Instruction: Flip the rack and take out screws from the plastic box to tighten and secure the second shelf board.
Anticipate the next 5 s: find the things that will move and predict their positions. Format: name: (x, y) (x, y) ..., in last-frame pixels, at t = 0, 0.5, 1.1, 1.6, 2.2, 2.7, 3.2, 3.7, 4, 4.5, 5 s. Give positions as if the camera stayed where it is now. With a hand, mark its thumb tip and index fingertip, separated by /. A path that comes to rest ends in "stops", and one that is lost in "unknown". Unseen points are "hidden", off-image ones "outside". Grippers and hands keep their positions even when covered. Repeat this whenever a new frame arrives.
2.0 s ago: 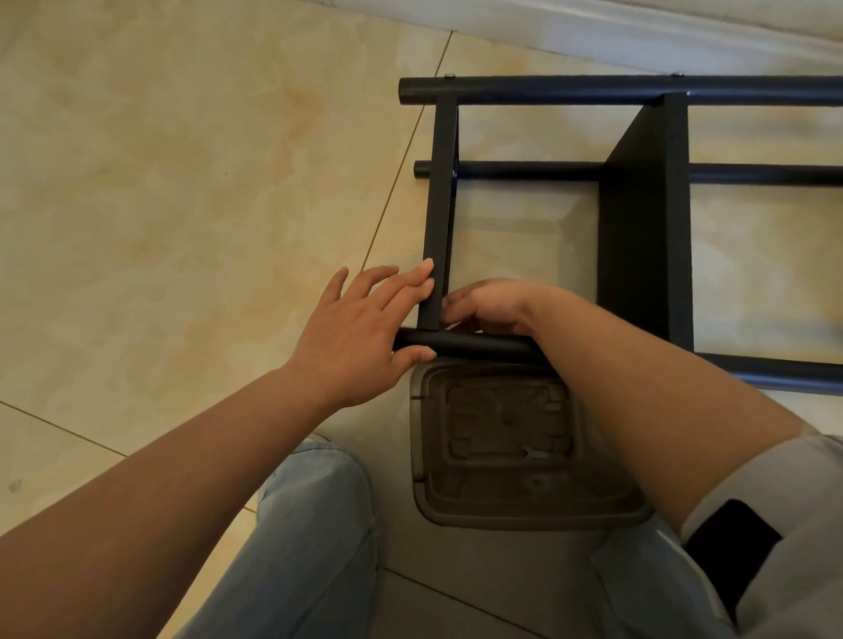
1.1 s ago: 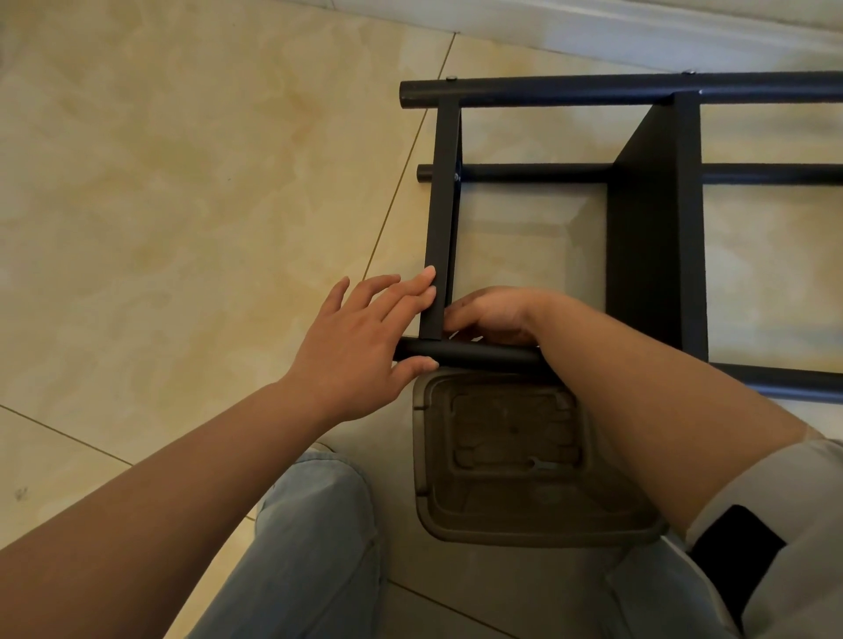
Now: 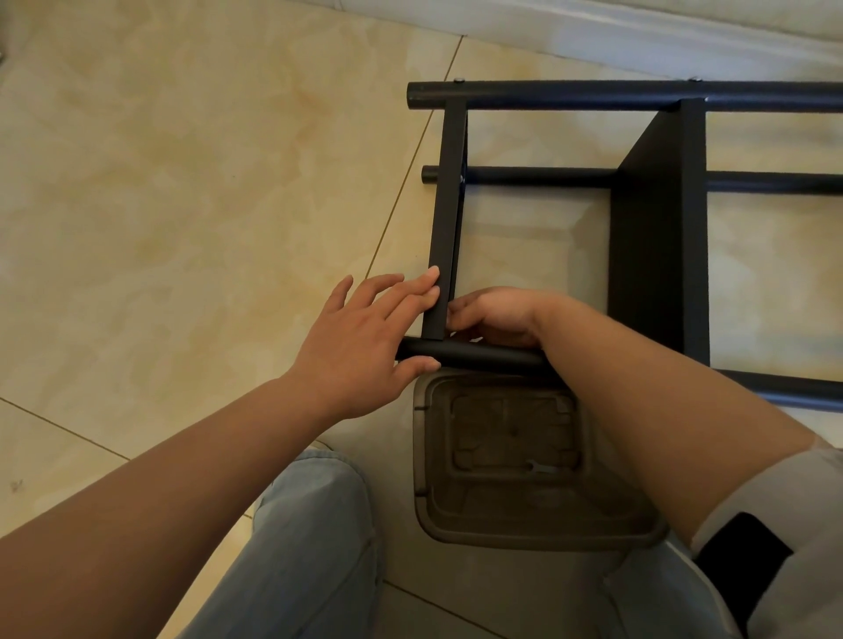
black three-tier rack: (663, 235) (663, 236) (663, 236) (662, 236) (662, 235) (662, 235) (661, 236) (662, 235) (662, 236) (663, 239) (685, 242)
left hand: (441, 354)/(437, 282) (440, 355)/(436, 283) (437, 355)/(435, 284) (439, 354)/(433, 285) (439, 353)/(434, 284) (440, 353)/(436, 281) (440, 354)/(436, 280) (442, 355)/(438, 280) (443, 352)/(439, 277) (436, 356)/(422, 276) (429, 329)/(414, 319)
right hand: (443, 328)/(434, 336) (439, 329)/(431, 337) (439, 332)/(430, 341) (438, 331)/(430, 340) (440, 333)/(428, 337) (439, 333)/(428, 338) (439, 337)/(436, 338) (439, 332)/(429, 335) (439, 333)/(429, 336) (444, 327)/(442, 338) (450, 343)/(447, 332)

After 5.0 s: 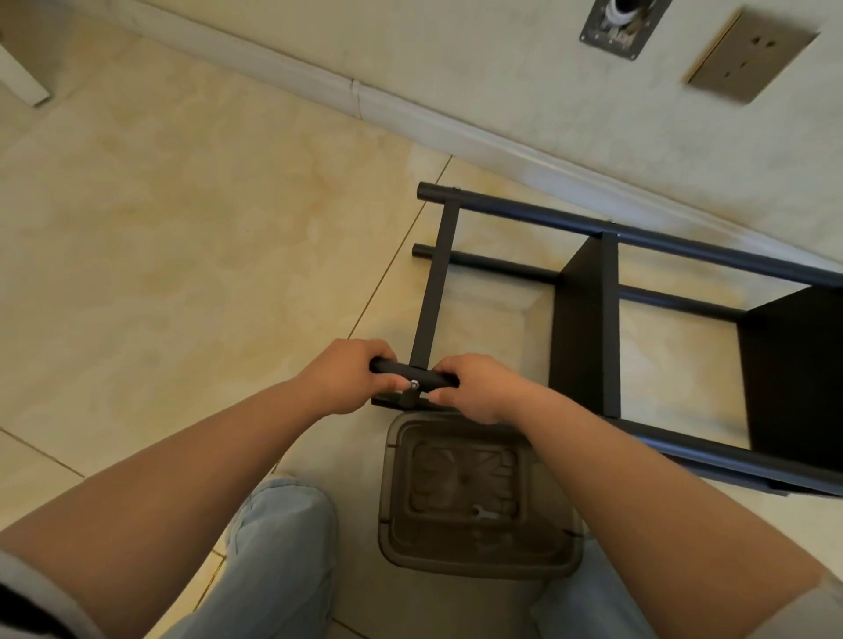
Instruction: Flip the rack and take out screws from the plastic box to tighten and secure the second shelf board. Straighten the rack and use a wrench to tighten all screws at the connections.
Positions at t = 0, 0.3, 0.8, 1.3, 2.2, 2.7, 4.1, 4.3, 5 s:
black three-tier rack: (593, 336) (621, 308) (731, 264) outside outside outside (673, 171) (658, 183) (646, 198)
small silver wrench: (487, 514) (487, 514) (487, 514) (487, 514) (487, 514) (487, 514) (487, 514) (487, 514) (493, 476)
left hand: (409, 378)/(398, 369) (426, 324)/(419, 310) (485, 177)/(457, 143) (424, 174)/(355, 191) unknown
right hand: (425, 391)/(422, 382) (440, 349)/(437, 340) (513, 227)/(516, 213) (642, 94)/(658, 72) unknown

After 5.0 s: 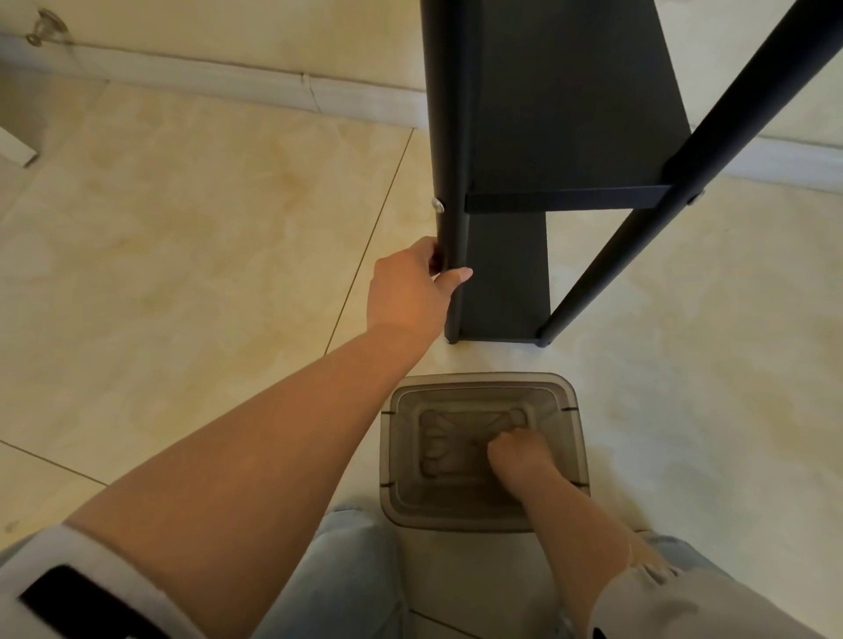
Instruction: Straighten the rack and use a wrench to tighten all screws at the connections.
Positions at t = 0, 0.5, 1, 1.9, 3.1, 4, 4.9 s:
black three-tier rack: (566, 105) (578, 83) (636, 17) outside outside outside outside
small silver wrench: (491, 433) (486, 399) (754, 137) outside hidden hidden hidden
left hand: (465, 261)/(447, 249) (479, 275)/(459, 260) (567, 189)/(519, 113) (590, 87)/(572, 20) outside (718, 8)/outside (703, 26)/outside
right hand: (507, 454)/(507, 462) (495, 408)/(490, 410) (736, 133)/(689, 168) outside unknown

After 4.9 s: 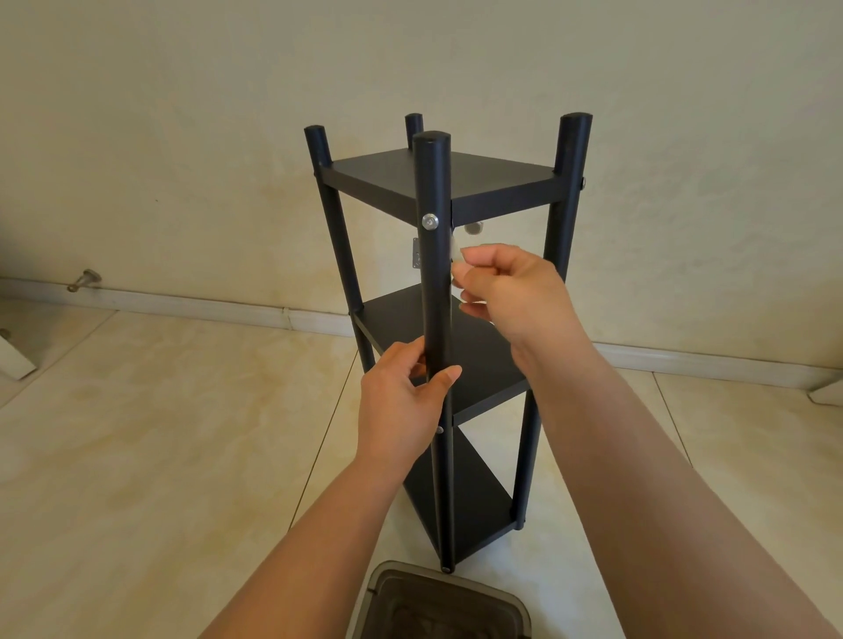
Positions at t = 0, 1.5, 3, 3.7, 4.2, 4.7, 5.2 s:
black three-tier rack: (443, 345) (419, 368) (397, 376) (394, 376) (402, 379) (407, 378) (399, 385)
small silver wrench: (456, 256) (402, 393) (396, 354) (398, 317) (407, 302) (411, 304) (403, 338)
left hand: (457, 359)/(441, 339) (432, 410)/(416, 379) (389, 411)/(370, 385) (386, 394)/(367, 358) (393, 398)/(375, 364) (397, 401)/(380, 366) (383, 410)/(364, 382)
right hand: (455, 261)/(454, 252) (410, 390)/(407, 396) (402, 356)/(395, 351) (410, 316)/(397, 306) (418, 298)/(401, 288) (426, 297)/(406, 288) (407, 350)/(405, 346)

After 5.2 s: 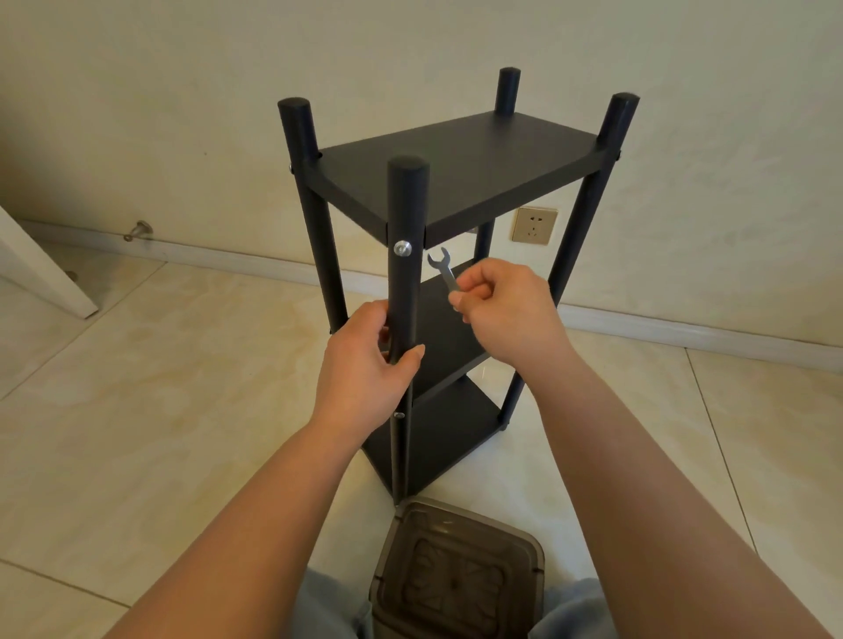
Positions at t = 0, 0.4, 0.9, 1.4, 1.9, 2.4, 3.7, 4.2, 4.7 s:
black three-tier rack: (441, 319) (434, 326) (418, 330) (411, 318) (388, 328) (388, 335) (434, 332) stops
small silver wrench: (448, 274) (492, 284) (520, 286) (511, 295) (493, 329) (504, 311) (549, 254) (451, 317) (467, 280)
left hand: (425, 341)/(409, 314) (381, 354)/(375, 321) (315, 334)/(303, 291) (292, 317)/(264, 285) (461, 351)/(436, 294) (489, 367)/(465, 337) (438, 367)/(433, 335) (436, 366)/(422, 332) (435, 353)/(427, 316)
right hand: (451, 285)/(449, 282) (500, 289)/(500, 290) (533, 292)/(532, 286) (522, 298)/(521, 298) (494, 334)/(498, 340) (493, 328)/(488, 337) (521, 279)/(515, 278) (461, 323)/(459, 326) (484, 279)/(474, 271)

